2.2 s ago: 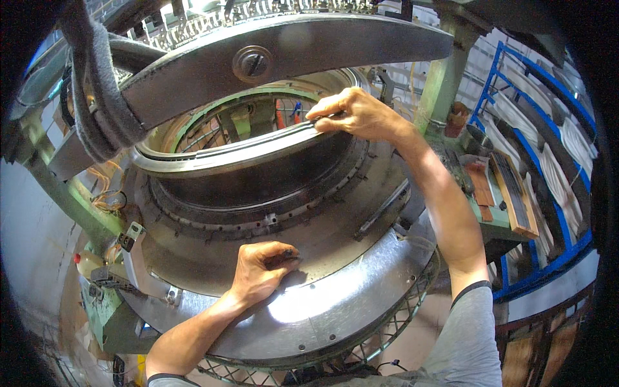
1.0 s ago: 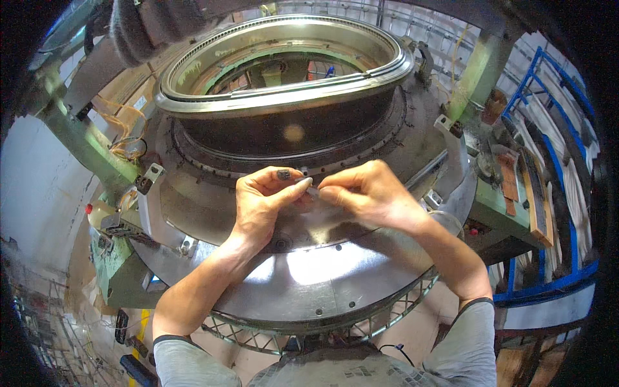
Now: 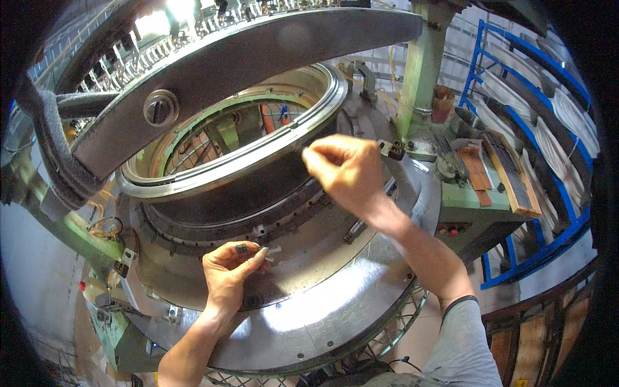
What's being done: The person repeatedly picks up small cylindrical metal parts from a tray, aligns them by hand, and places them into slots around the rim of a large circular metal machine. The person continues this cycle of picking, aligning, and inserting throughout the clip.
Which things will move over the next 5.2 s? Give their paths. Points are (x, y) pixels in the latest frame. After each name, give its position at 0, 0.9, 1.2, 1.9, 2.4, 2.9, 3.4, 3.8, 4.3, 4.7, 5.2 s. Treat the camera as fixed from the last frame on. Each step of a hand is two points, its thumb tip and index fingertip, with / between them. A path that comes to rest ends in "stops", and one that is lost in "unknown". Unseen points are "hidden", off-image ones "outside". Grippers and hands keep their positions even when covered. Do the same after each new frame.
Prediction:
small bunch of thin metal parts: (272, 253) (278, 257) (278, 256) (270, 259) (268, 261) (270, 263) (266, 261) (263, 257) (274, 266) stops
left hand: (261, 253)/(258, 248) (270, 257)/(266, 253) (269, 258)/(266, 252) (261, 254)/(259, 249) (265, 255)/(262, 250) (268, 256)/(265, 252) (266, 257)/(262, 252) (256, 253)/(250, 249) (272, 257)/(270, 252) stops
right hand: (307, 154)/(309, 156) (304, 144)/(309, 135) (298, 144)/(296, 127) (276, 259)/(276, 252) (309, 142)/(314, 141) (306, 141)/(313, 144) (298, 145)/(301, 136) (272, 262)/(270, 255) (316, 139)/(319, 143) (313, 143)/(315, 141) (310, 144)/(310, 139)

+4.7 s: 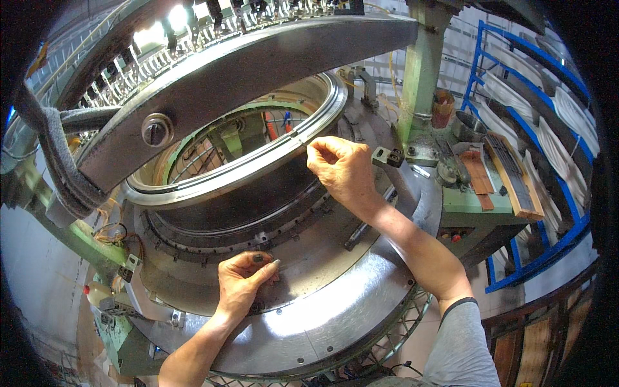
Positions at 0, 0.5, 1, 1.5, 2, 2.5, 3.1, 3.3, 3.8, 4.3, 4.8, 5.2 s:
small bunch of thin metal parts: (276, 272) (276, 272) (276, 272) hidden hidden hidden hidden hidden (522, 170) (525, 184) (524, 189) (524, 191)
left hand: (274, 264)/(273, 261) (275, 264)/(274, 262) (275, 264)/(275, 261) (261, 263)/(259, 256) (268, 281)/(261, 262) (430, 271)/(431, 264) (480, 250)/(482, 244) (500, 230)/(502, 224) (519, 172)/(515, 165) (521, 185)/(520, 183) stops
right hand: (312, 151)/(315, 149) (310, 152)/(310, 147) (301, 151)/(294, 134) (423, 271)/(420, 263) (533, 174)/(533, 170) (523, 195)/(521, 189) (524, 194)/(522, 189) (526, 198)/(525, 193) (527, 176)/(529, 168) (531, 199)/(530, 192) (519, 173)/(515, 172) (519, 177)/(518, 173)

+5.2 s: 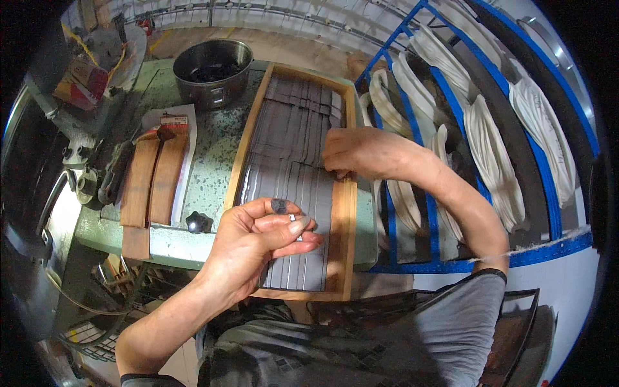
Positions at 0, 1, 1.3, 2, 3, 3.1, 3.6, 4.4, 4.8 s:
small bunch of thin metal parts: (297, 230) (303, 214) (302, 214) hidden hidden hidden hidden hidden hidden
stack of small flat metal parts: hidden (337, 177) (337, 174) (307, 161) (310, 174) (310, 175) (309, 172) (308, 191) (275, 235)
left hand: (297, 219)/(297, 210) (302, 204)/(304, 199) (300, 200)/(304, 198) (293, 166)/(295, 158) (310, 185)/(312, 168) (311, 186)/(311, 167) (312, 186)/(310, 163) (304, 202)/(292, 187) (281, 254)/(260, 234)
right hand: (344, 177)/(339, 167) (343, 179)/(341, 169) (344, 174)/(341, 164) (319, 193)/(311, 180) (324, 177)/(322, 165) (324, 173)/(319, 161) (324, 167)/(326, 148) (323, 195)/(316, 185) (293, 236)/(282, 221)

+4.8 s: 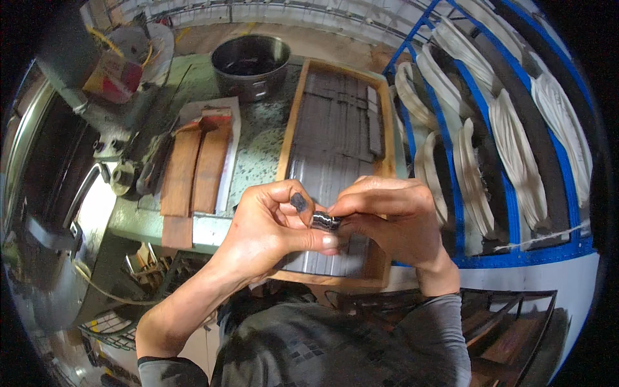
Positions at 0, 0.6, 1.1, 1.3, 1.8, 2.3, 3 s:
stack of small flat metal parts: (326, 222) (198, 335) (125, 357) (118, 354) (110, 349) (75, 352) (51, 324)
left hand: (331, 239)/(311, 221) (205, 341)/(191, 326) (131, 362)/(122, 356) (123, 359)/(116, 353) (114, 353)/(101, 317) (76, 358)/(69, 319) (54, 320)/(42, 316)
right hand: (342, 223)/(333, 208) (217, 346)/(201, 347) (133, 362)/(120, 356) (132, 364)/(113, 353) (114, 358)/(93, 348) (79, 354)/(62, 346) (74, 342)/(63, 333)

